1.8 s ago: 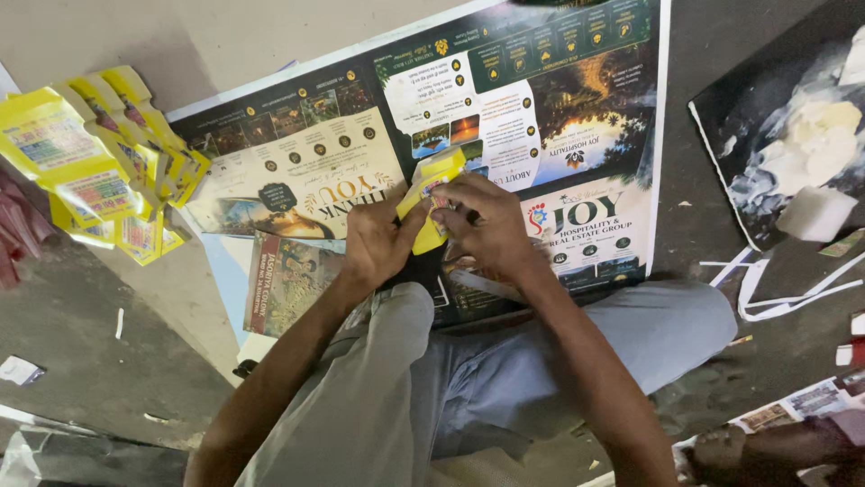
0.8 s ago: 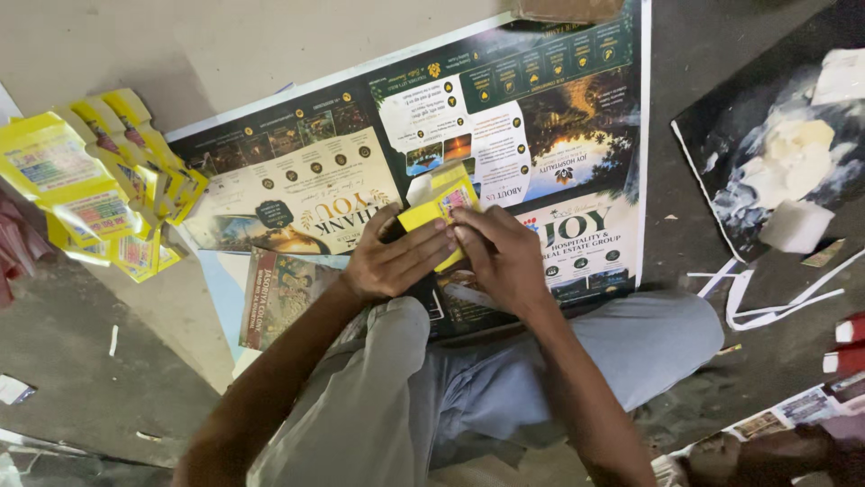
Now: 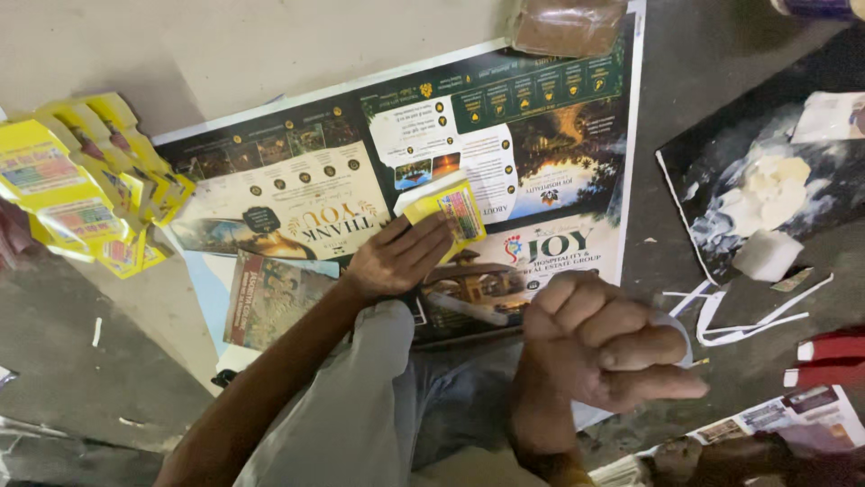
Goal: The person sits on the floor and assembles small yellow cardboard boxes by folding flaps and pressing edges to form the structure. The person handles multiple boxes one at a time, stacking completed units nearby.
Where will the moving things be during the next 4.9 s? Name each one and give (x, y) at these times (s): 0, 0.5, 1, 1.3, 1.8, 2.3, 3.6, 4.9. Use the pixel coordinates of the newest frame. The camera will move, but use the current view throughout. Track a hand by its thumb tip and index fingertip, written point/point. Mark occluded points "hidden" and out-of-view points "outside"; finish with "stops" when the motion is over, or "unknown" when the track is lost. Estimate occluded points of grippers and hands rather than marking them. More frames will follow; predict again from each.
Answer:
brown tape-wrapped brick: (568, 24) (568, 24) (567, 12) (517, 176) (494, 231) (490, 213) (513, 242) (522, 81)
right hand: (659, 337)/(587, 321) (540, 172)/(520, 192) (517, 34)/outside (498, 181)/(519, 143) (489, 242)/(510, 216) (482, 217)/(501, 185) (495, 250)/(519, 230) (510, 148)/(514, 120)

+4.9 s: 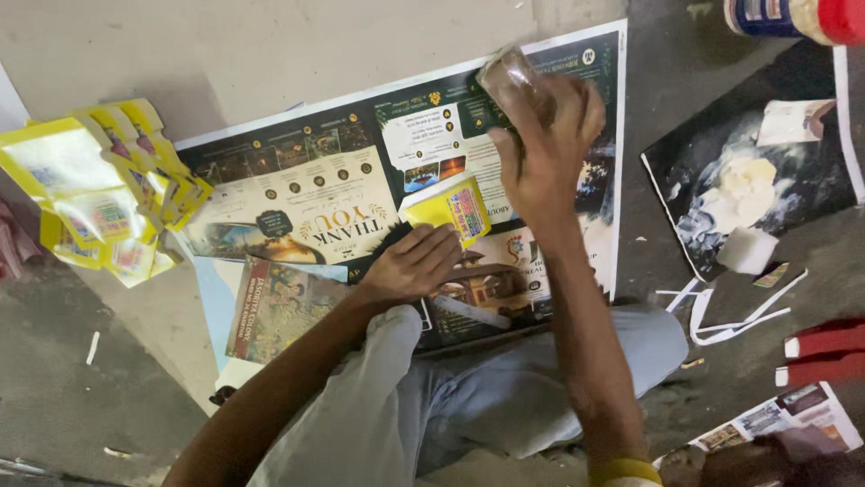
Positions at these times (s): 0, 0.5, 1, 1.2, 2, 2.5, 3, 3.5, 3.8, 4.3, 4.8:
bundle of folded yellow box blanks: (447, 212) (453, 215) (459, 207) (456, 215) (435, 207) (435, 212) (436, 212) (441, 211) (441, 208) (421, 233) (419, 236)
left hand: (445, 262)/(452, 247) (431, 192)/(422, 149) (427, 198)/(428, 170) (431, 212)/(427, 150) (417, 204)/(435, 182) (413, 207)/(429, 193) (402, 211)/(436, 191) (427, 192)/(408, 178) (429, 208)/(412, 206) (412, 235)/(403, 232) (411, 225)/(412, 232)
right hand: (510, 147)/(512, 124) (438, 235)/(477, 202) (474, 233)/(479, 214) (470, 230)/(480, 208) (458, 226)/(474, 207) (465, 223)/(469, 215) (450, 229)/(474, 201) (458, 208)/(472, 214) (449, 222)/(456, 233) (410, 258)/(405, 210) (410, 256)/(404, 192)

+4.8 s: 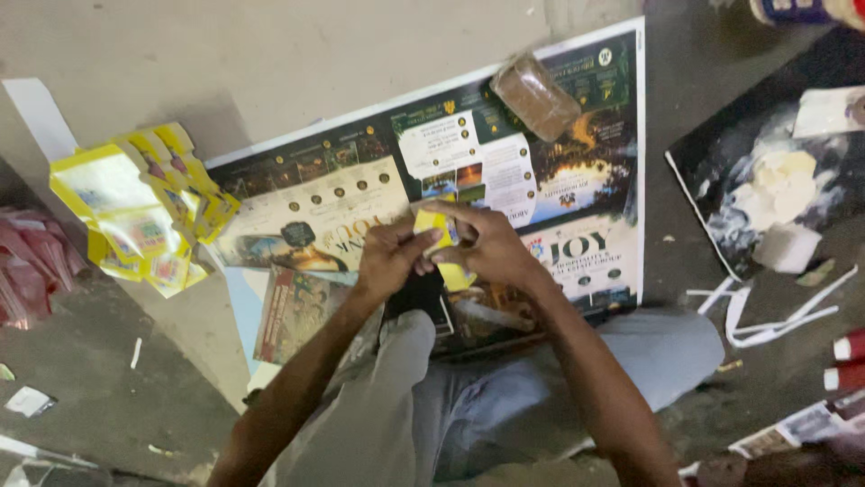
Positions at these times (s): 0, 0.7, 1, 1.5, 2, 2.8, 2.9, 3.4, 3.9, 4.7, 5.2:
bundle of folded yellow box blanks: (439, 243) (441, 246) (452, 230) (461, 217) (461, 210) (450, 212) (456, 211) (471, 207) (481, 215) (460, 211) (453, 211)
brown tape-wrapped brick: (535, 96) (535, 96) (535, 96) (535, 96) (535, 96) (535, 96) (535, 96) (535, 96) (535, 96) (535, 96) (499, 168)
left hand: (431, 232)/(432, 239) (429, 284)/(435, 251) (468, 290)/(461, 239) (488, 276)/(486, 225) (482, 260)/(484, 208) (470, 256)/(423, 177) (469, 258)/(417, 179) (466, 264)/(468, 170) (465, 270)/(504, 187) (483, 268)/(494, 185) (487, 268)/(510, 224)
right hand: (431, 263)/(423, 200) (439, 267)/(426, 210) (460, 241)/(461, 229) (489, 216)/(477, 242) (561, 183)/(522, 201) (458, 205)/(474, 196) (449, 217)/(473, 218) (463, 217)/(490, 199) (501, 221)/(508, 199) (532, 138)/(514, 168) (468, 150)/(470, 122)

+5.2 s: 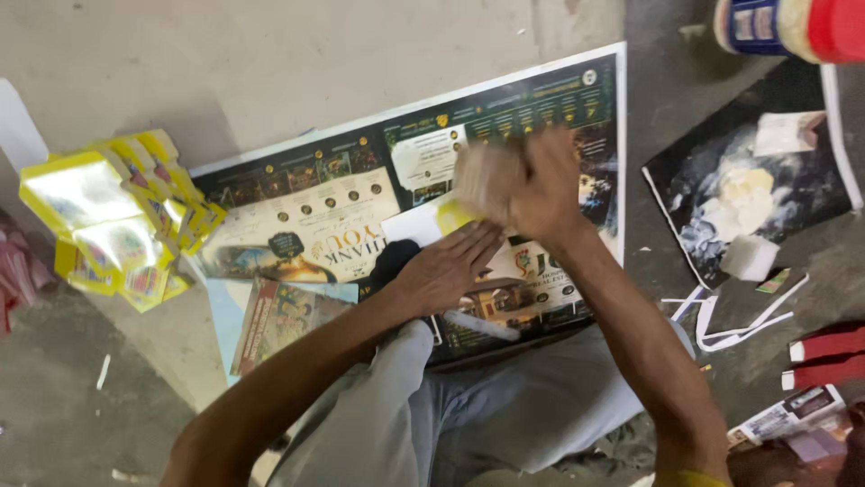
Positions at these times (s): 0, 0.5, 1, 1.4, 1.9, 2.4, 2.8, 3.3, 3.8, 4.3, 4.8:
bundle of folded yellow box blanks: (441, 222) (472, 228) (460, 227) (462, 220) (455, 219) (432, 233) (436, 233) (449, 216) (461, 240) (442, 230) (452, 224)
brown tape-wrapped brick: (492, 183) (534, 160) (503, 239) (459, 254) (496, 228) (469, 209) (453, 176) (513, 98) stops
left hand: (474, 278)/(496, 236) (478, 272)/(484, 195) (451, 273)/(480, 191) (446, 264)/(481, 188) (452, 269)/(456, 192) (438, 293)/(433, 246) (426, 280)/(398, 232) (414, 238)/(398, 199) (440, 241)/(444, 211) (442, 232)/(449, 210) (430, 226)/(433, 200)
right hand: (460, 164)/(464, 138) (495, 155)/(541, 115) (476, 233)/(521, 206) (441, 255)/(472, 227) (480, 223)/(512, 199) (448, 216)/(457, 179) (423, 185)/(422, 154) (440, 229)/(481, 192) (468, 231)/(480, 197) (449, 250)/(487, 212) (467, 222)/(466, 204)

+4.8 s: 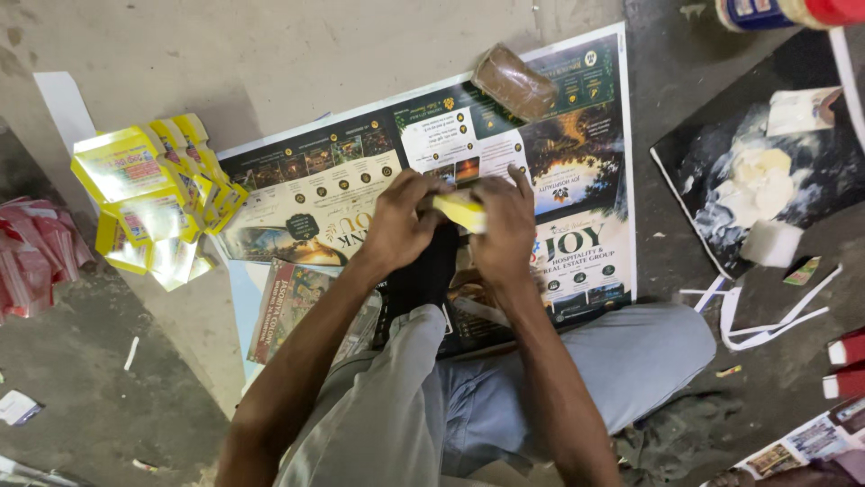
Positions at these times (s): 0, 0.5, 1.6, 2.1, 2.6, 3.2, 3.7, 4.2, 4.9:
bundle of folded yellow box blanks: (459, 212) (464, 239) (470, 219) (473, 213) (475, 213) (459, 214) (424, 229) (421, 231) (449, 222)
left hand: (439, 215)/(442, 191) (440, 221)/(448, 214) (458, 213)/(459, 186) (454, 202)/(460, 167) (474, 249)/(469, 202) (447, 244)/(448, 227) (413, 278)/(433, 257) (415, 279)/(437, 260) (475, 260)/(477, 250)
right hand: (474, 210)/(473, 190) (464, 218)/(470, 205) (485, 242)/(495, 234) (488, 234)/(494, 228) (487, 215)/(500, 207) (473, 235)/(479, 229) (434, 267)/(433, 221) (451, 277)/(438, 224) (469, 227)/(477, 219)

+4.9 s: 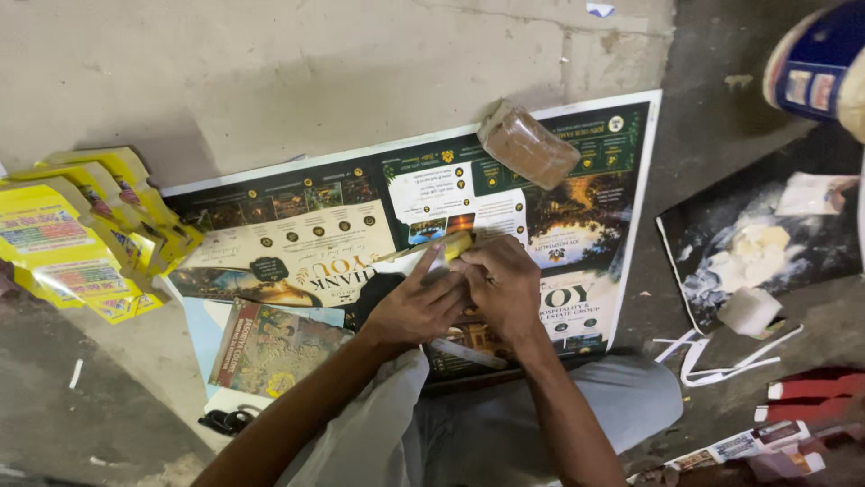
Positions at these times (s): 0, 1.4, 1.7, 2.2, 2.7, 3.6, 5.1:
bundle of folded yellow box blanks: (435, 256) (444, 238) (437, 235) (447, 239) (452, 241) (445, 243) (464, 252)
brown tape-wrapped brick: (528, 145) (528, 145) (528, 145) (528, 145) (528, 145) (528, 145) (514, 265)
left hand: (459, 298)/(462, 286) (457, 290)/(483, 257) (459, 284)/(471, 255) (460, 288)/(482, 244) (452, 287)/(457, 240) (472, 299)/(492, 265) (449, 295)/(484, 216)
right hand: (456, 265)/(466, 260) (678, 329)/(623, 340) (526, 264)/(506, 277) (605, 307)/(591, 276) (467, 258)/(474, 246) (508, 255)/(531, 224) (490, 249)/(551, 225)

